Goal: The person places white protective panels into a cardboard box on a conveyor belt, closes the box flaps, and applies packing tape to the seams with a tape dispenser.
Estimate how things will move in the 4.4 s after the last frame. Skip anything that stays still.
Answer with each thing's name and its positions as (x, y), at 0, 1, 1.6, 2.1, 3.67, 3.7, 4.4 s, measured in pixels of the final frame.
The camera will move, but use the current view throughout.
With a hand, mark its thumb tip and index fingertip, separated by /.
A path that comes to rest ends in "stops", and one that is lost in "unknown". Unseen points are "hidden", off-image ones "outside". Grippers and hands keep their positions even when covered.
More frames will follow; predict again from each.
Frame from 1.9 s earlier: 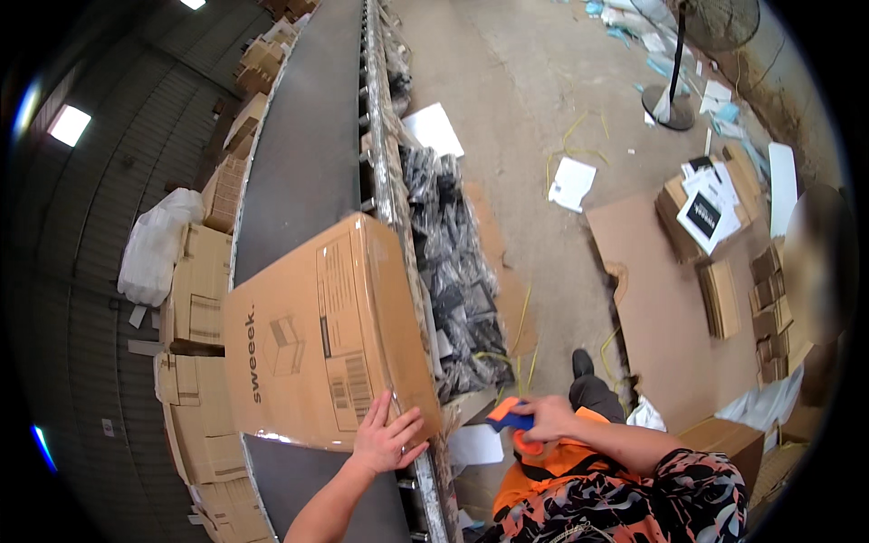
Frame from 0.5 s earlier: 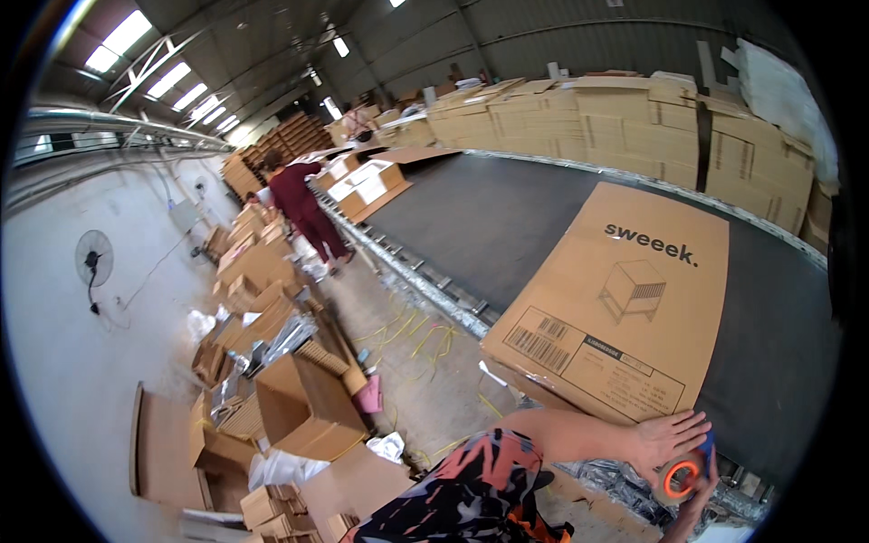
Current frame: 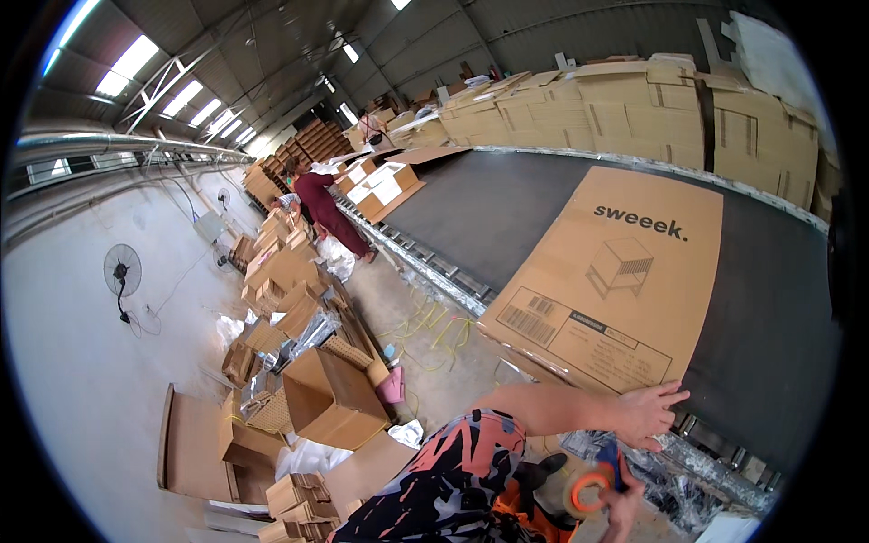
brown sweeek cardboard box: (611, 288) (611, 288) (611, 288) (659, 301) (733, 328) (734, 328) (738, 372)
blue and orange tape dispenser: (595, 486) (572, 468) (648, 523) (741, 429) (796, 348) stops
left hand: (651, 453)/(664, 429) (658, 453)/(652, 437) (534, 290)/(523, 267) (568, 381)/(586, 367) (646, 231)/(636, 228) (644, 233)/(633, 230) (597, 357)/(591, 336)
right hand: (608, 488)/(619, 461) (580, 464)/(592, 442) (635, 536)/(661, 505) (736, 442)/(753, 417) (734, 376)/(749, 409) (739, 373)/(754, 403) (761, 422)/(785, 412)

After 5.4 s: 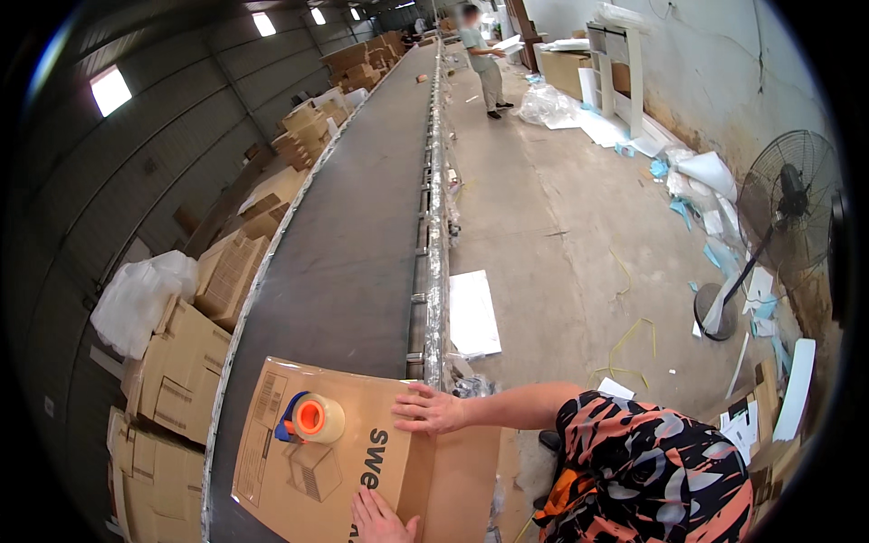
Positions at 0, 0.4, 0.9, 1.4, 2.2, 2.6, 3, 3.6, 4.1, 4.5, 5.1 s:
brown sweeek cardboard box: (346, 462) (352, 451) (331, 457) (324, 447) (332, 434) stops
blue and orange tape dispenser: (310, 417) (310, 417) (310, 417) (310, 417) (339, 343) (418, 389) (461, 388) (403, 310) (350, 325) stops
left hand: (414, 516)/(370, 496) (414, 517)/(365, 494) (423, 505)/(382, 485) (427, 452)/(379, 428) (415, 437)/(356, 420) (417, 427)/(362, 396) (415, 426)/(392, 373) (416, 431)/(376, 394) (418, 438)/(379, 405) (411, 437)/(372, 400) (425, 425)/(377, 389)
right hand: (427, 432)/(397, 423) (462, 411)/(468, 405) (431, 392)/(436, 388) (394, 382)/(385, 368) (344, 342)/(321, 324) (427, 391)/(413, 382) (469, 421)/(450, 412) (423, 323)/(399, 287) (389, 331)/(380, 313) (392, 374)/(414, 344) (394, 361)/(409, 340)

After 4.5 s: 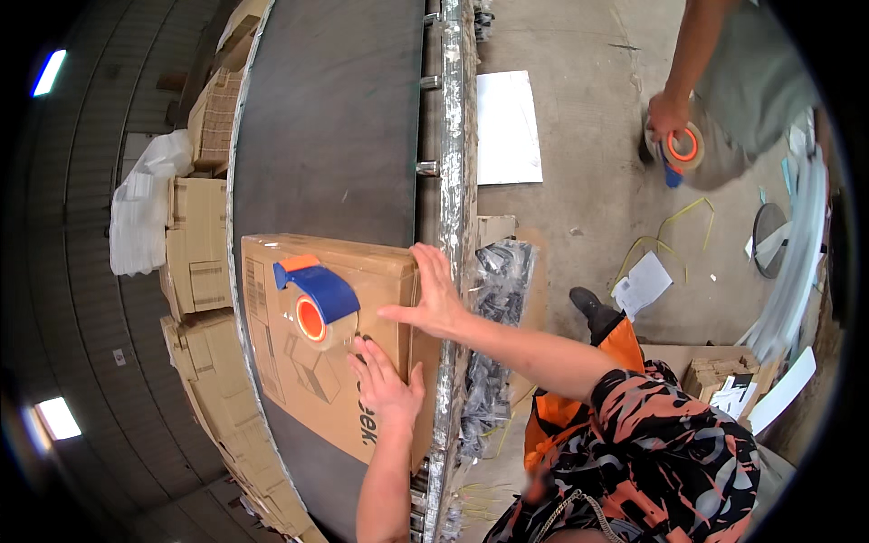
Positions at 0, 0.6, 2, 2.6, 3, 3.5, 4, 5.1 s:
blue and orange tape dispenser: (318, 305) (318, 305) (318, 305) (318, 305) (283, 280) (302, 240) (360, 277) (562, 237)
left hand: (416, 367)/(367, 340) (433, 354)/(372, 326) (435, 296)/(390, 263) (441, 274)/(408, 249) (430, 289)/(389, 251) (429, 285)/(388, 248) (425, 276)/(375, 244) (427, 394)/(371, 389)
right hand: (387, 309)/(419, 248) (390, 283)/(413, 238) (450, 229)/(380, 180) (449, 217)/(380, 184) (316, 237)/(295, 195) (330, 197)/(322, 178) (387, 225)/(385, 201) (585, 248)/(553, 218)

